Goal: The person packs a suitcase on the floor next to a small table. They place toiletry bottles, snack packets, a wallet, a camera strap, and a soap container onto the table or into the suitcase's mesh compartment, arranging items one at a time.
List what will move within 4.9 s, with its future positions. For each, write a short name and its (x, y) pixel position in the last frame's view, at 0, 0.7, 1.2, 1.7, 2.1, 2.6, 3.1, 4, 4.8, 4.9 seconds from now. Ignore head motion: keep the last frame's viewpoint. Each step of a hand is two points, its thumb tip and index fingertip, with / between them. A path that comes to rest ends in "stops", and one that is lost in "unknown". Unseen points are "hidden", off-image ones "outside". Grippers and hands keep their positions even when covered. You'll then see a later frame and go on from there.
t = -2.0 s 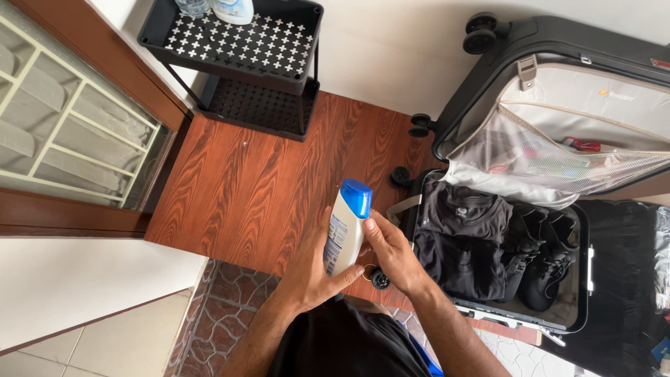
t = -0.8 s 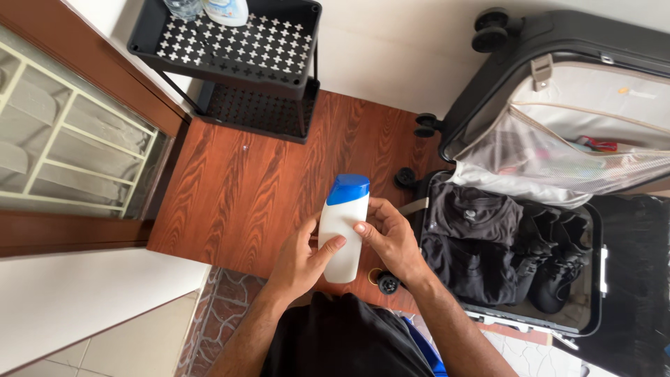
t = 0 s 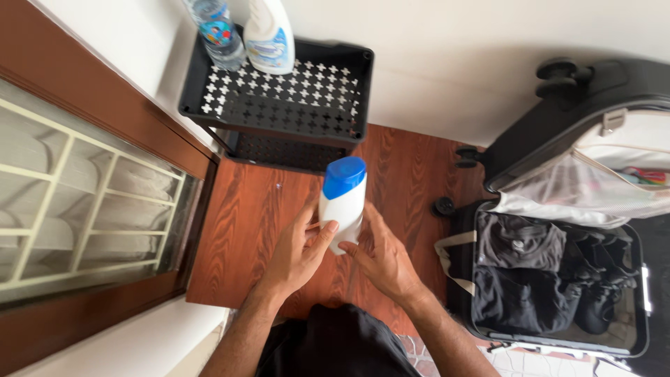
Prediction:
white shampoo bottle with blue cap: (342, 203) (345, 52) (320, 29) (315, 24) (315, 35) stops
left hand: (334, 224)/(325, 194) (295, 96)/(295, 49) (291, 85)/(285, 34) (289, 88)/(283, 47) (280, 102)/(277, 62) (314, 174)/(318, 158) (399, 265)/(410, 260) (539, 338)/(546, 331) (627, 260)/(633, 249) (649, 252)/(661, 237)
right hand: (340, 245)/(360, 198) (327, 86)/(345, 58) (312, 44)/(324, 16) (307, 43)/(320, 6) (329, 63)/(359, 16) (375, 163)/(404, 124) (489, 288)/(524, 263) outside outside outside

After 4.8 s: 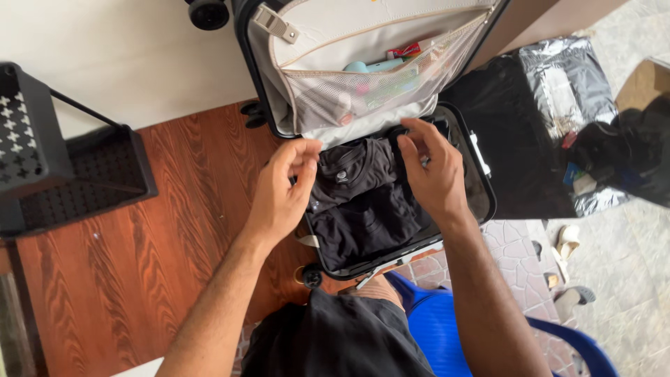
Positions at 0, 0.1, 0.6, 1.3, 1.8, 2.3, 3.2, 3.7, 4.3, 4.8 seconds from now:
instant noodle packet: (405, 51) (405, 51) (405, 51) (385, 61) (393, 67) (366, 144) (294, 221) (245, 270) (255, 274) (295, 292)
left hand: (314, 161)/(318, 146) (323, 143)/(325, 122) (363, 97)/(354, 57) (356, 110)/(344, 81) (389, 105)/(368, 84) (360, 150)/(353, 135) (262, 228)/(265, 211) (216, 255)/(227, 248) (196, 267)/(223, 253) (280, 321)/(277, 302)
right hand: (402, 138)/(405, 121) (405, 118)/(407, 99) (419, 34)/(416, 32) (412, 57)/(409, 53) (429, 63)/(420, 46) (389, 154)/(392, 111) (310, 214)/(305, 221) (250, 264)/(250, 246) (256, 290)/(264, 264) (302, 329)/(303, 283)

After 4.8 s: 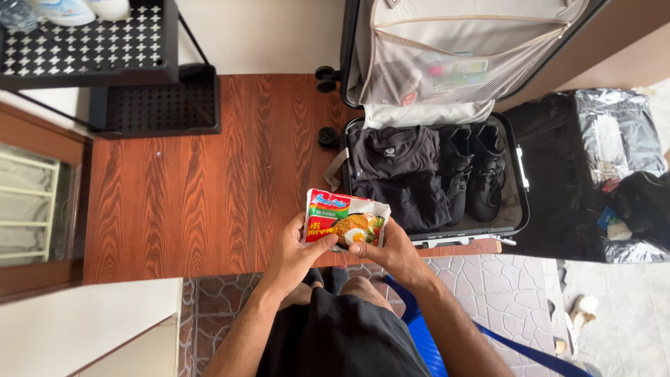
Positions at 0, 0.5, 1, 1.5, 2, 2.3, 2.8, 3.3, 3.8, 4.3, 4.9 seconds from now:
instant noodle packet: (347, 221) (322, 229) (254, 239) (183, 249) (162, 266) (155, 255) (167, 223) (163, 180) (163, 124) (186, 105) (185, 108)
left hand: (334, 234)/(333, 221) (300, 253)/(303, 237) (216, 251)/(223, 240) (131, 263)/(144, 255) (115, 265)/(124, 275) (97, 249)/(118, 242) (108, 216)/(124, 210) (127, 181)/(135, 173) (138, 134)/(129, 110) (162, 118)/(165, 113) (167, 114)/(168, 105)
right hand: (353, 245)/(357, 214) (332, 246)/(334, 234) (256, 233)/(256, 233) (168, 265)/(190, 239) (133, 238)/(146, 229) (121, 215)/(139, 219) (138, 165)/(150, 182) (147, 185)/(161, 170) (145, 127)/(144, 113) (177, 122)/(179, 120) (181, 139)/(180, 112)

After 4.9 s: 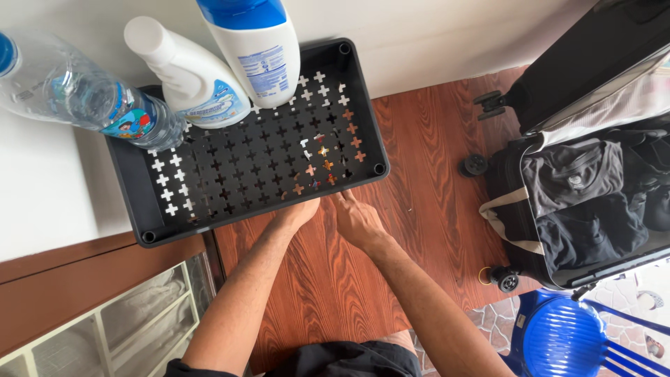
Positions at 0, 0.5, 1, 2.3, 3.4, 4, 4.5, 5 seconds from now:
left hand: (316, 182)/(314, 171) (329, 231)/(319, 203) (436, 298)/(431, 266) (600, 291)/(588, 251) outside outside outside outside
right hand: (348, 214)/(337, 181) (379, 242)/(383, 207) (500, 314)/(523, 273) outside outside outside outside outside

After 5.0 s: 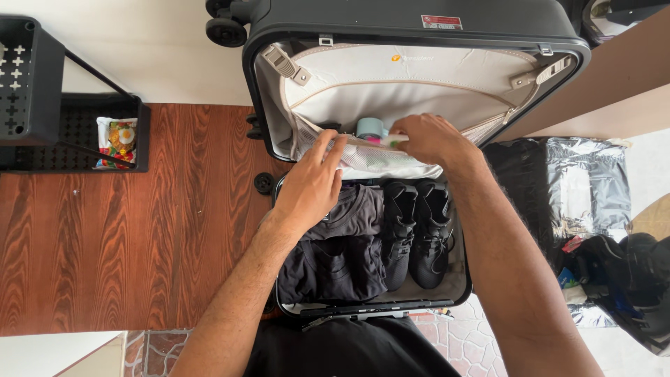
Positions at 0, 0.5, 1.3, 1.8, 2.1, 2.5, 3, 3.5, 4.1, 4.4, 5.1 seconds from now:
small lotion bottle with pink cap: (392, 141) (380, 135) (318, 235) (259, 278) (146, 309) (55, 356) (28, 365) (58, 345) (56, 307) (40, 279) outside
left hand: (338, 171)/(340, 137) (363, 188)/(345, 142) (312, 258)/(315, 252) (251, 297)/(260, 277) (151, 324)/(176, 290) (67, 357)/(99, 333) (35, 353)/(53, 319) (67, 323)/(89, 299) (94, 300)/(107, 275) (78, 285)/(100, 271) outside
right hand: (395, 147)/(394, 135) (382, 147)/(390, 122) (321, 265)/(325, 236) (274, 268)/(278, 255) (175, 296)/(187, 273) (91, 327)/(114, 310) (75, 352)/(97, 332) (99, 331)/(130, 319) (107, 291)/(124, 270) (104, 275)/(116, 260) (6, 277)/(26, 240)

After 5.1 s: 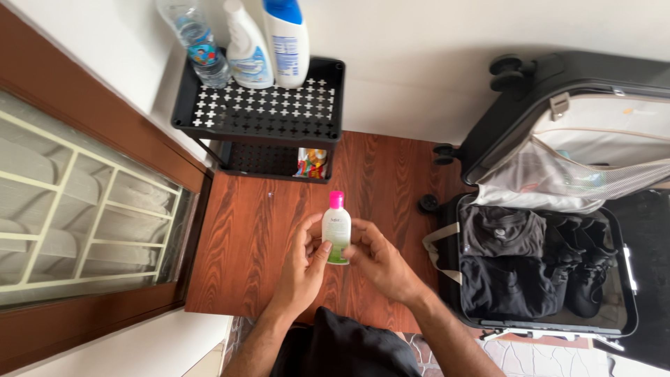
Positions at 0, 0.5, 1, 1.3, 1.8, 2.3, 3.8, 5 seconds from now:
small lotion bottle with pink cap: (336, 230) (258, 205) (212, 149) (182, 104) (168, 73) (162, 74) (223, 83) hidden
left hand: (330, 242)/(323, 214) (277, 229)/(277, 193) (236, 176)/(224, 154) (195, 127)/(190, 101) (175, 114)/(169, 76) (173, 118)/(164, 80) (359, 234)/(370, 215) (497, 268)/(508, 250)
right hand: (348, 250)/(347, 224) (282, 216)/(285, 186) (251, 165)/(249, 141) (224, 124)/(230, 113) (206, 92)/(212, 81) (201, 94)/(208, 85) (436, 231)/(430, 222) (596, 295)/(584, 284)

